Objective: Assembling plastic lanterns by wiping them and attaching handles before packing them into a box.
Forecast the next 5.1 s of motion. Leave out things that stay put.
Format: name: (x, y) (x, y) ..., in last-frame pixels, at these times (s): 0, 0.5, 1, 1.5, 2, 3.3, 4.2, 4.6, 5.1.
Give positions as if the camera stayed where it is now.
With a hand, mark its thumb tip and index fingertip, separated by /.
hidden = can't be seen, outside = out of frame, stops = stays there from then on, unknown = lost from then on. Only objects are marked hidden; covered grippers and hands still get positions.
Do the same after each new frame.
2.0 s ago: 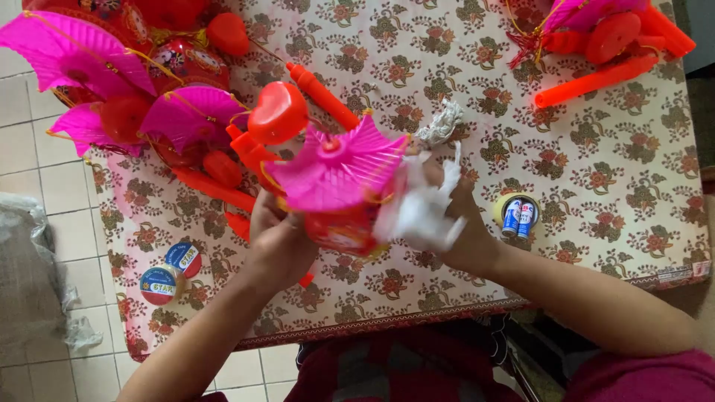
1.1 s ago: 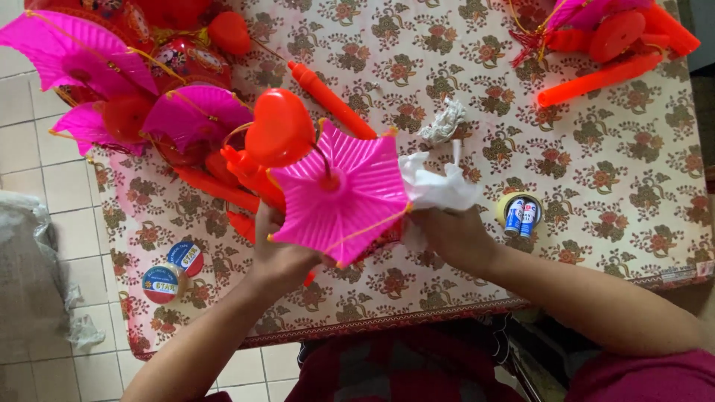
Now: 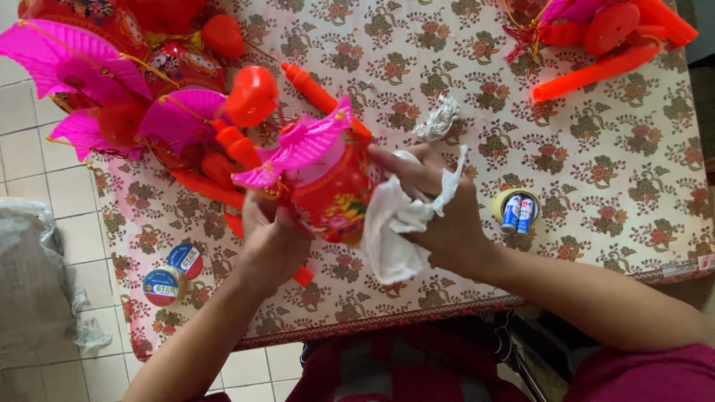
red lantern with pink roof and heart handle: (318, 184) (323, 199) (340, 216) (316, 177) (334, 207) (321, 194) (309, 180) (316, 192) (325, 204)
white wiping tissue: (400, 223) (412, 229) (436, 165) (465, 138) (372, 191) (406, 170) (427, 117) (542, 73) (560, 77)
left hand: (292, 210)/(306, 162) (319, 253)/(311, 236) (345, 240)/(322, 242) (313, 216)/(294, 204) (351, 233)/(309, 204) (337, 215)/(294, 199) (315, 202)/(268, 190) (317, 222)/(263, 205) (319, 235)/(277, 207)
right hand: (430, 178)/(372, 160) (385, 228)/(384, 177) (406, 178)/(398, 172) (500, 135)/(459, 136) (410, 208)/(377, 169) (403, 171)/(384, 147) (469, 110)/(446, 102) (567, 89)/(555, 71) (586, 82)/(646, 50)

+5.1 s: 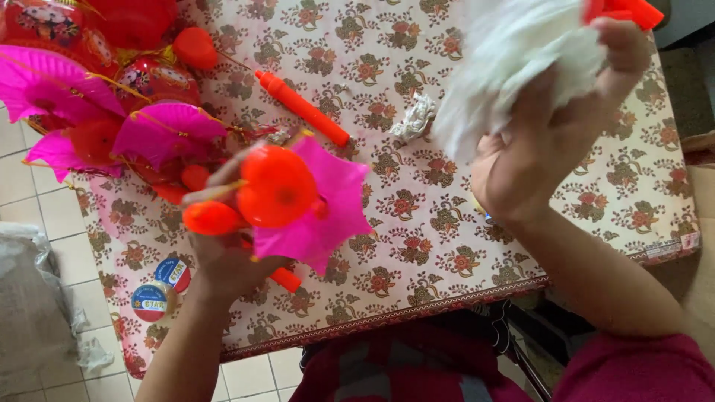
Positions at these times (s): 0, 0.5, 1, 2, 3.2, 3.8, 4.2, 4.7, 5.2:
red lantern with pink roof and heart handle: (302, 207) (324, 222) (332, 226) (321, 224) (345, 249) (354, 253) (376, 253) (325, 227) (302, 227)
white wiping tissue: (516, 67) (378, 160) (385, 166) (446, 106) (396, 221) (410, 224) (397, 160) (395, 178) (405, 169)
left hand: (299, 237)/(253, 212) (317, 241)/(284, 233) (321, 242)/(285, 228) (314, 259)/(275, 189) (328, 254)/(323, 217) (333, 259)/(339, 243) (343, 265)/(358, 206) (304, 235)/(270, 230) (264, 222)/(268, 165)
right hand: (542, 71)/(592, 37) (361, 215)/(378, 153) (366, 223)/(372, 165) (433, 127)/(418, 130) (374, 229)/(359, 189) (383, 231)/(378, 209) (380, 178)/(385, 173) (375, 193)/(373, 210) (352, 233)/(338, 204)

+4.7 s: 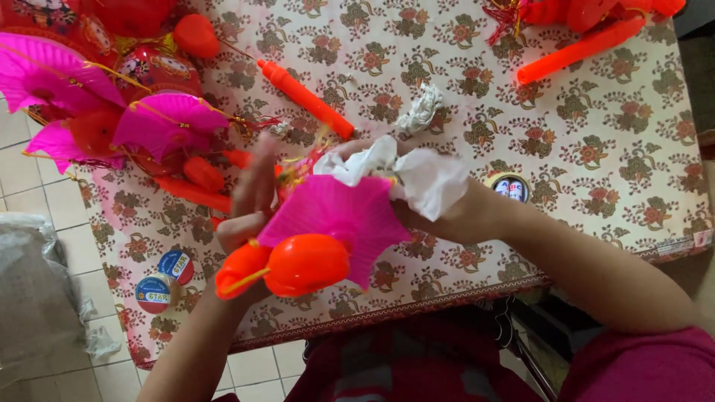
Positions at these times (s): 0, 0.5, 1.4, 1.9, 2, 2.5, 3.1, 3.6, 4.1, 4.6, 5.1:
red lantern with pink roof and heart handle: (330, 223) (307, 223) (358, 244) (361, 238) (363, 237) (372, 238) (341, 228) (343, 226) (367, 246) (387, 258) (385, 246)
white wiping tissue: (402, 173) (413, 164) (410, 204) (386, 215) (386, 211) (389, 180) (387, 151) (390, 156) (496, 87) (416, 196) (436, 164)
left hand: (309, 231)/(274, 226) (268, 218)/(272, 159) (333, 254)/(324, 259) (334, 255)/(335, 254) (338, 256)/(333, 260) (344, 253)/(345, 249) (299, 254)/(282, 243) (327, 259)/(300, 250) (328, 253)/(301, 265) (332, 255)/(344, 224) (340, 257)/(363, 222)
right hand: (381, 188)/(379, 205) (358, 229)/(343, 200) (412, 225)/(404, 188) (383, 208)/(395, 207) (389, 199)/(403, 206) (395, 189)/(394, 187) (393, 145)/(363, 140) (380, 189)/(359, 171) (466, 117)/(431, 104) (408, 203)/(405, 217) (421, 179)/(415, 173)

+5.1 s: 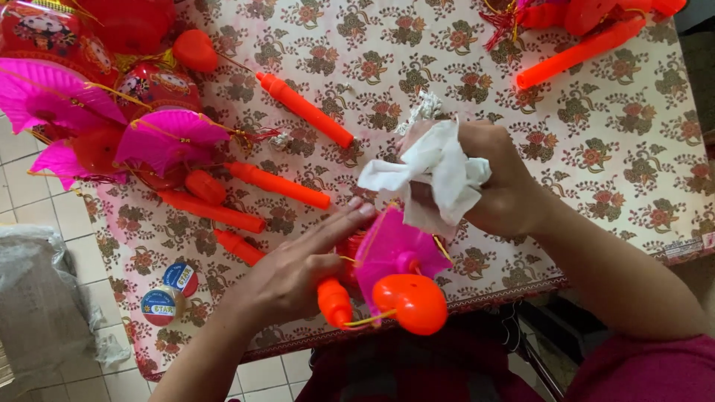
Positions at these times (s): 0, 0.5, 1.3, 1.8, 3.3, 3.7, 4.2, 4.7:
red lantern with pink roof and heart handle: (385, 255) (373, 263) (382, 257) (353, 249) (372, 234) (354, 233) (367, 246) (377, 240)
white wiping tissue: (433, 173) (461, 224) (401, 219) (419, 127) (478, 162) (379, 183) (367, 186) (416, 110)
left hand: (341, 266)/(363, 230) (338, 277)/(326, 267) (339, 267)/(330, 260) (310, 282)/(290, 251) (339, 259)/(317, 252) (313, 263)/(300, 248) (321, 260)/(305, 258) (329, 277)/(314, 259)
right hand: (418, 189)/(412, 183) (407, 181)/(411, 140) (384, 215)/(399, 211) (396, 144)/(375, 164) (483, 146)/(513, 95) (390, 211)/(390, 174) (388, 197)/(385, 165) (411, 148)/(404, 148)

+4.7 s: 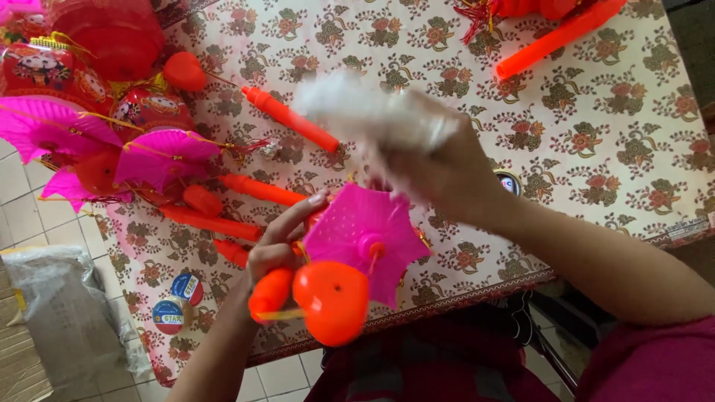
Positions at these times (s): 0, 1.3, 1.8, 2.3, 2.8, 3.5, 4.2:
red lantern with pink roof and heart handle: (360, 240) (362, 266) (319, 197) (320, 203) (287, 196) (300, 204) (297, 194)
white wiping tissue: (374, 112) (341, 197) (425, 92) (359, 154) (365, 138) (370, 144) (370, 144)
left hand: (314, 279)/(299, 263) (321, 302)/(315, 273) (317, 269)/(267, 221) (324, 259)/(278, 214) (254, 238)/(239, 211) (282, 256)/(246, 217) (257, 240)/(255, 175)
right hand: (378, 148)/(373, 149) (354, 234)/(349, 204) (385, 131)/(414, 91) (367, 168)/(386, 148) (360, 169)/(349, 128) (351, 188)/(362, 193) (326, 231)/(337, 154)

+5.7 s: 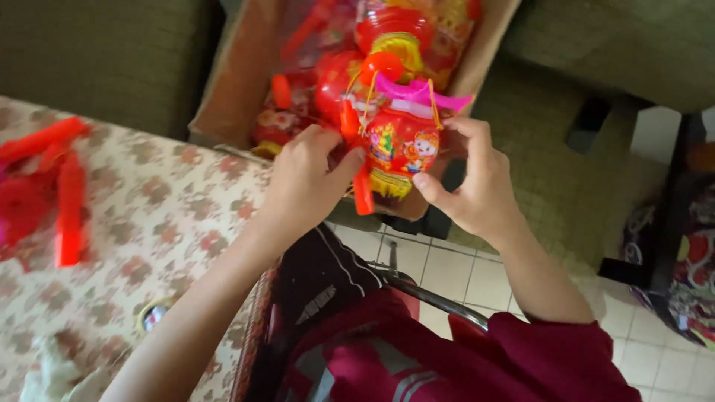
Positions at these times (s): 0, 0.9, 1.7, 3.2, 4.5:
red lantern with pink roof and heart handle: (402, 134) (387, 153) stops
red lantern with pink roof and heart handle: (17, 201) (17, 201) outside outside outside
left hand: (362, 154)/(342, 161) (267, 215)/(240, 186) outside outside outside
right hand: (414, 179)/(444, 124) (383, 207)/(386, 194) (49, 275)/(57, 245) outside outside

